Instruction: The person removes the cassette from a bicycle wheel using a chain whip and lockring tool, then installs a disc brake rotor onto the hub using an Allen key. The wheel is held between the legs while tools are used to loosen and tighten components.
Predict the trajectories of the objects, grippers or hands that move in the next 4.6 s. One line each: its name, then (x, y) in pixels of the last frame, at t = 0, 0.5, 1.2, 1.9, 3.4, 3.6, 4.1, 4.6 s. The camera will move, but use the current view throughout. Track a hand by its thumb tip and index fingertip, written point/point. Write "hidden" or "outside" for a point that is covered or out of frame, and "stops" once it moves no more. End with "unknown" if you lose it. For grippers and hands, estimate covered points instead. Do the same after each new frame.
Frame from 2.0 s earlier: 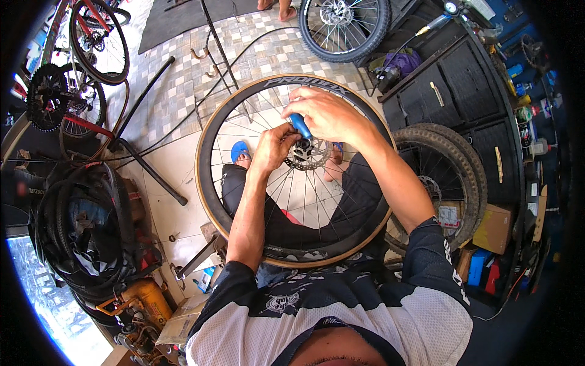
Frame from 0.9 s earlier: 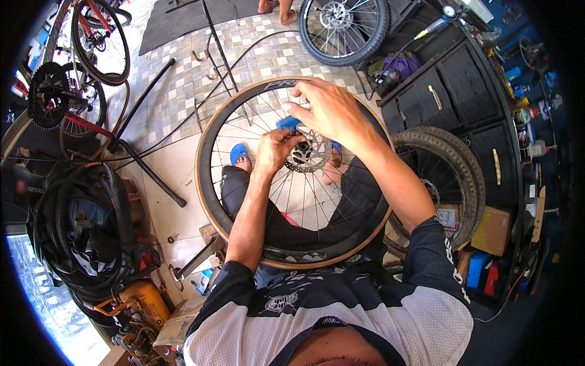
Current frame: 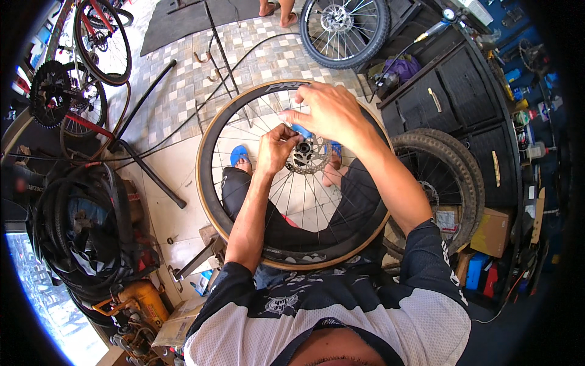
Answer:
blue T-handle hex wrench: (300, 130) (288, 127) (289, 121) (311, 115) (317, 116) (323, 119) (311, 120) (307, 125)
left hand: (299, 139)/(293, 137) (300, 137)/(301, 133) (300, 137)/(295, 129) (311, 139)/(314, 136) (312, 138)/(314, 134) (314, 140)/(312, 135) stops
right hand: (285, 117)/(305, 103) (302, 127)/(291, 116) (297, 127)/(298, 111) (314, 122)/(306, 108) (315, 123)/(313, 107) (301, 124)/(322, 99) (318, 115)/(313, 109) (313, 122)/(308, 111)

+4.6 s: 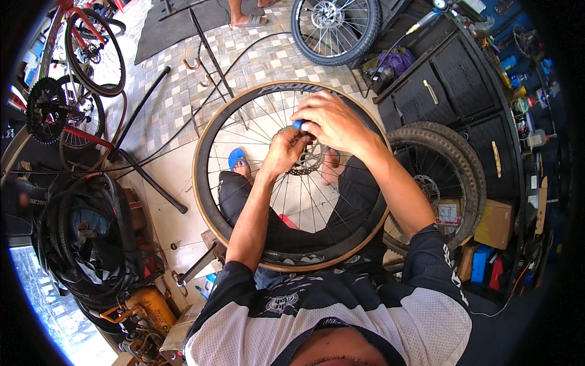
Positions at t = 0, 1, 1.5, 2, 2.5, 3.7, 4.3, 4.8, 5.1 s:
blue T-handle hex wrench: (300, 125) (249, 118) (213, 121) (214, 122) (217, 122) hidden (221, 120) stops
left hand: (311, 140)/(308, 134) (271, 125)/(266, 124) (226, 128)/(229, 124) (226, 129)/(229, 127) (228, 129)/(232, 128) unknown
right hand: (304, 122)/(299, 111) (306, 145)/(307, 142) (292, 159)/(301, 154) (293, 157)/(303, 151) (297, 158)/(298, 152) (301, 150)/(306, 143) (309, 122)/(305, 124) (293, 142)/(300, 137) (295, 141)/(299, 136)

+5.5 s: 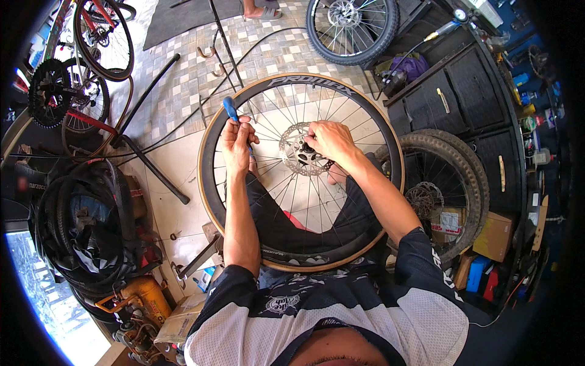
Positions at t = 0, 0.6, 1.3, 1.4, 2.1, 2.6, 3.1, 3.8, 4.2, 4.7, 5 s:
blue T-handle hex wrench: (232, 113) (231, 113) (229, 112) (230, 112) (231, 113) (230, 113) (230, 113) (236, 112) (239, 112) (325, 133) (349, 162)
silver disc brake rotor: (306, 149) (306, 149) (306, 149) (306, 149) (306, 149) (306, 149) (306, 149) (307, 148) (307, 146) (479, 143) (540, 213)
left hand: (245, 123)/(246, 121) (245, 123)/(246, 121) (243, 123)/(244, 121) (242, 123)/(244, 121) (243, 122)/(246, 121) (243, 122)/(246, 122) (242, 122)/(245, 121) (247, 122)/(250, 122) (249, 124)/(252, 124) (319, 147)/(322, 147) (340, 170)/(341, 169)
right hand: (308, 140)/(313, 133) (308, 131)/(310, 128) (300, 145)/(304, 139) (301, 144)/(305, 139) (309, 132)/(309, 137) (299, 154)/(304, 146) (320, 123)/(315, 120) (309, 167)/(328, 141) (307, 161)/(324, 148) (448, 150)/(463, 149) (525, 208)/(527, 217)

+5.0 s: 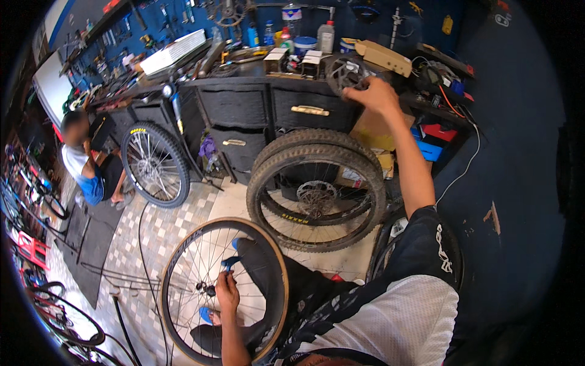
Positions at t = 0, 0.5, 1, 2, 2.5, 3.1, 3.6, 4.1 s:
blue T-handle hex wrench: (229, 264) (224, 270) (227, 265) (226, 269) (239, 271) hidden hidden hidden
silver disc brake rotor: (347, 77) (384, 53) (379, 50) (371, 50) (371, 50) hidden hidden hidden
left hand: (229, 275)/(231, 273) (224, 280)/(226, 280) (227, 276)/(227, 275) (226, 279)/(223, 276) (242, 278)/(236, 273) (219, 282)/(218, 288) (187, 314)/(187, 315) (200, 302)/(201, 303)
right hand: (346, 94)/(365, 85) (380, 57)/(395, 56) (376, 46)/(387, 47) (298, 121)/(292, 110) (248, 264)/(233, 259) (344, 76)/(347, 70) (351, 61)/(351, 55) (215, 243)/(207, 236)

